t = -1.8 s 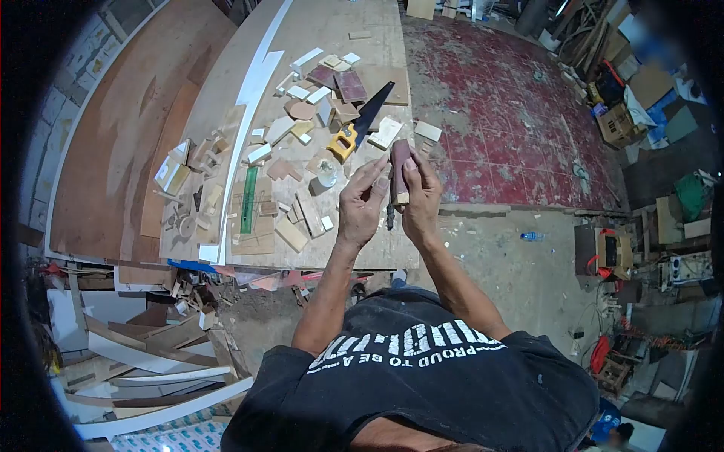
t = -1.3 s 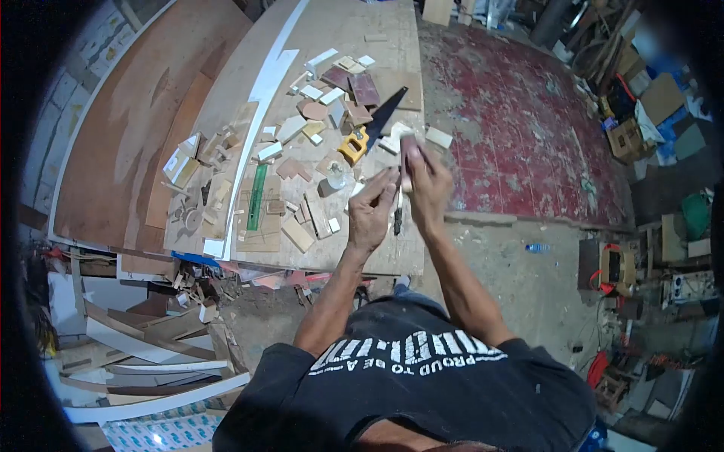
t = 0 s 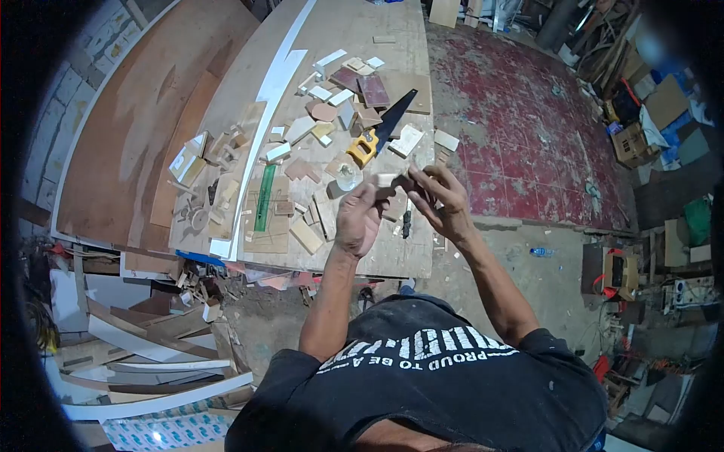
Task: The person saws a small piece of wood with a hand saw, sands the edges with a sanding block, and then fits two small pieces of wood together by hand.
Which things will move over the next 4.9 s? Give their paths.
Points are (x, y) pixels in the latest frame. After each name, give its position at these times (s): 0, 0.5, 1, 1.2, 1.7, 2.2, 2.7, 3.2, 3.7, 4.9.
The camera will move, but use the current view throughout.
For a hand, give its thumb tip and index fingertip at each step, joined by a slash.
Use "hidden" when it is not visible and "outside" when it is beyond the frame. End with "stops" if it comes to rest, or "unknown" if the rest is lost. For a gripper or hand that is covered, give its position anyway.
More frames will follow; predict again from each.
dark red sanding block: (416, 183) (410, 181) (405, 189) (426, 180) (402, 182) (396, 170) (397, 163) (399, 239) (382, 245) (382, 245)
small plywood block: (386, 181) (389, 189) (383, 190) (378, 187) (376, 192) (374, 190) (388, 196) (343, 223) (336, 238) (367, 212)
left hand: (370, 187)/(384, 174) (374, 194)/(386, 183) (368, 189)/(383, 178) (366, 194)/(377, 179) (376, 197)/(377, 179) (369, 189)/(385, 191) (393, 203)/(390, 187) (338, 224)/(339, 214) (347, 246)/(332, 228) (372, 217)/(363, 204)
right hand: (410, 193)/(407, 168) (408, 197)/(400, 178) (410, 200)/(402, 183) (422, 192)/(416, 175) (403, 194)/(398, 173) (396, 180)/(397, 159) (401, 170)/(400, 155) (393, 245)/(395, 236) (376, 241)/(368, 225) (377, 220)/(372, 215)

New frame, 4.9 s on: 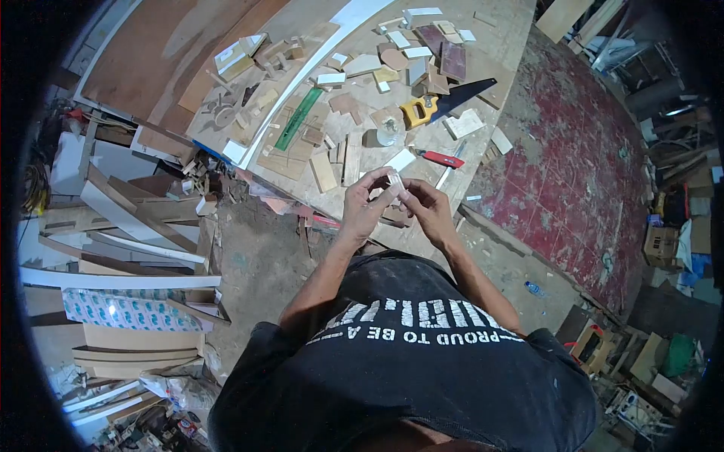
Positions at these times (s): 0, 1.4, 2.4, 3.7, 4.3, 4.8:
small plywood block: (395, 181) (426, 228) (433, 218) (323, 162) (336, 161) (345, 171)
small brown joined wood piece: (312, 136) (312, 136) (312, 136) (303, 169) (320, 169) (329, 173)
left hand: (397, 189)/(393, 171) (327, 169)/(323, 154) (302, 151)/(302, 137) (323, 177)/(309, 148) (325, 167)/(329, 147) (339, 178)/(341, 158)
right hand: (401, 194)/(398, 185) (424, 234)/(431, 223) (432, 224)/(441, 214) (333, 176)/(329, 153) (358, 177)/(347, 153) (365, 183)/(357, 165)

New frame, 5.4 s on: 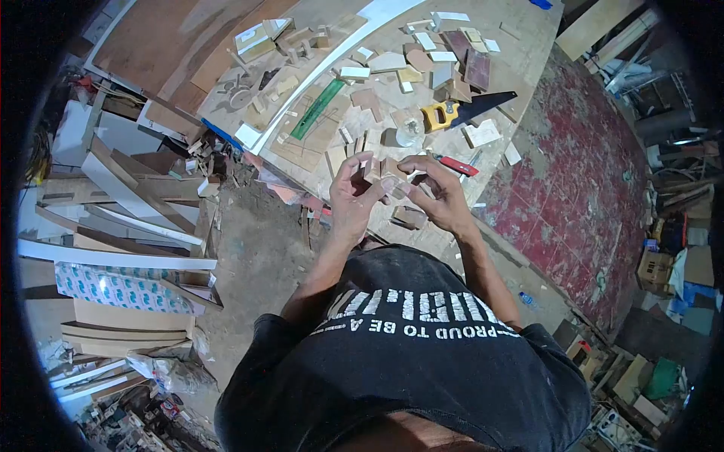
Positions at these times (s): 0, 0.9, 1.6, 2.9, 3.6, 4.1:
small plywood block: (393, 171) (394, 178) (395, 176) (374, 179) (376, 184) (384, 184)
small brown joined wood piece: (374, 173) (374, 182) (373, 180) (358, 187) (358, 191) (365, 192)
left hand: (389, 183)/(376, 157) (379, 181)/(372, 160) (383, 183)/(375, 162) (363, 183)/(352, 170) (375, 197)/(359, 177) (378, 196)/(366, 180)
right hand: (406, 191)/(404, 168) (408, 195)/(403, 167) (406, 196)/(403, 168) (386, 200)/(381, 170) (391, 205)/(384, 174) (397, 204)/(390, 175)

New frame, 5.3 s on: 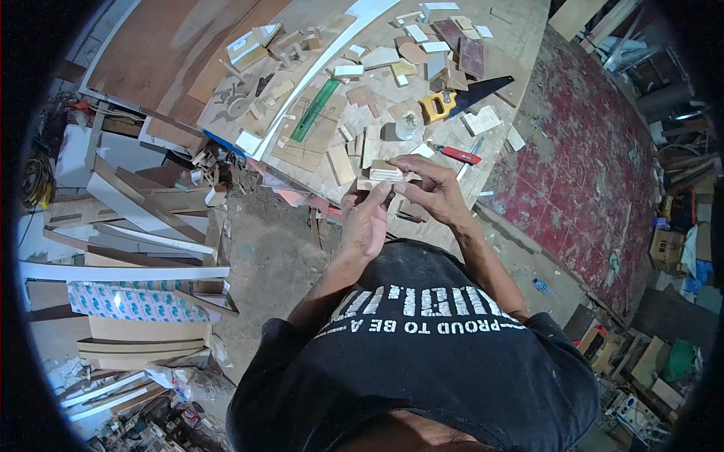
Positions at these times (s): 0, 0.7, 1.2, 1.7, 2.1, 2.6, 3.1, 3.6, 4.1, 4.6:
small plywood block: (386, 171) (387, 173) (382, 172) (374, 178) (376, 180) (377, 183) (380, 178) (378, 177) (378, 177) (373, 180)
small brown joined wood piece: (369, 184) (368, 186) (362, 186) (354, 190) (359, 194) (360, 196) (361, 191) (356, 188) (358, 188) (364, 193)
left hand: (384, 185)/(377, 168) (379, 186)/(376, 169) (373, 185)/(369, 169) (369, 192)/(364, 174) (377, 194)/(371, 176) (379, 197)/(372, 178) (373, 191)/(367, 173) (368, 192)/(363, 174) (368, 191)/(364, 169) (362, 185)/(362, 175)
right hand: (399, 187)/(392, 162) (399, 191)/(393, 165) (396, 191)/(387, 165) (388, 196)/(379, 169) (392, 199)/(383, 172) (394, 199)/(384, 174) (393, 196)/(386, 169) (393, 196)/(385, 169) (395, 194)/(386, 169) (386, 206)/(377, 170)

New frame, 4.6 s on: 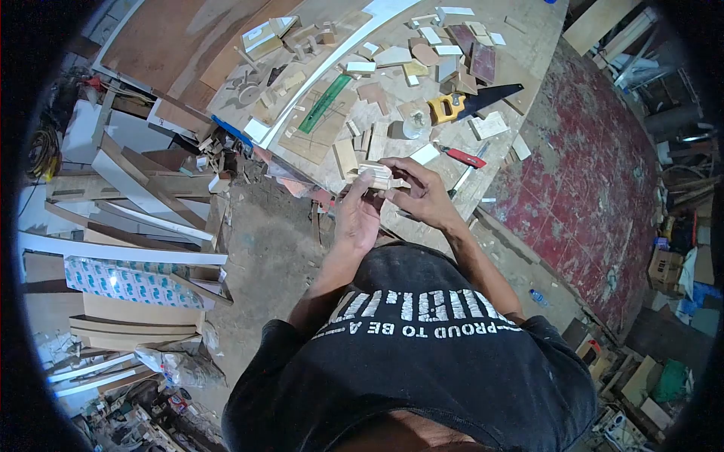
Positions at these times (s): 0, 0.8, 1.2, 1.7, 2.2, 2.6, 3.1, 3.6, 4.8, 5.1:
small plywood block: (377, 171) (380, 168) (381, 140) (386, 133) (388, 137) (388, 138) (385, 146) (404, 144) (388, 168) (397, 169)
small brown joined wood piece: (368, 183) (367, 178) (367, 153) (365, 142) (367, 144) (369, 146) (363, 150) (380, 151) (348, 172) (360, 155)
left hand: (366, 175)/(366, 166) (368, 169)/(372, 160) (371, 144)/(373, 131) (376, 135)/(372, 126) (380, 138)/(377, 133) (381, 142)/(378, 135) (379, 160)/(375, 136) (407, 159)/(397, 140) (356, 169)/(348, 157) (363, 161)/(359, 147)
right hand: (388, 198)/(381, 161) (390, 191)/(386, 159) (391, 169)/(388, 130) (395, 155)/(395, 121) (398, 159)/(396, 126) (401, 165)/(399, 128) (399, 167)/(402, 125) (413, 163)/(411, 131) (387, 173)/(390, 161) (391, 171)/(396, 155)

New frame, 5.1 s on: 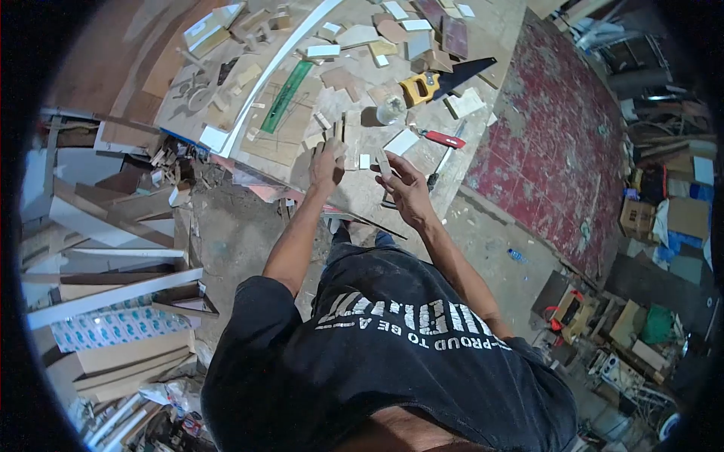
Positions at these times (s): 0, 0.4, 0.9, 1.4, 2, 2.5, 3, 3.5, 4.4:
small plywood block: (384, 166) (395, 168) (429, 191) (391, 183) (378, 185) stops
red utility knife: (442, 138) (442, 138) (442, 138) (442, 138) (444, 133) (387, 216) (355, 244) (367, 248) (477, 245)
left hand: (340, 157)/(333, 142) (366, 157)/(358, 142) (379, 190)/(372, 181) (355, 226)/(346, 217) (382, 212)/(370, 200) (381, 213)/(391, 212) (358, 235)/(364, 235) (366, 245)/(380, 248) (377, 194)/(380, 182)
right hand: (384, 174)/(385, 154) (395, 177)/(394, 165) (428, 186)/(429, 183) (408, 192)/(403, 177) (448, 143)/(444, 134) (397, 224)/(401, 221) (372, 277)/(364, 265) (373, 267)/(377, 253) (468, 255)/(471, 254)

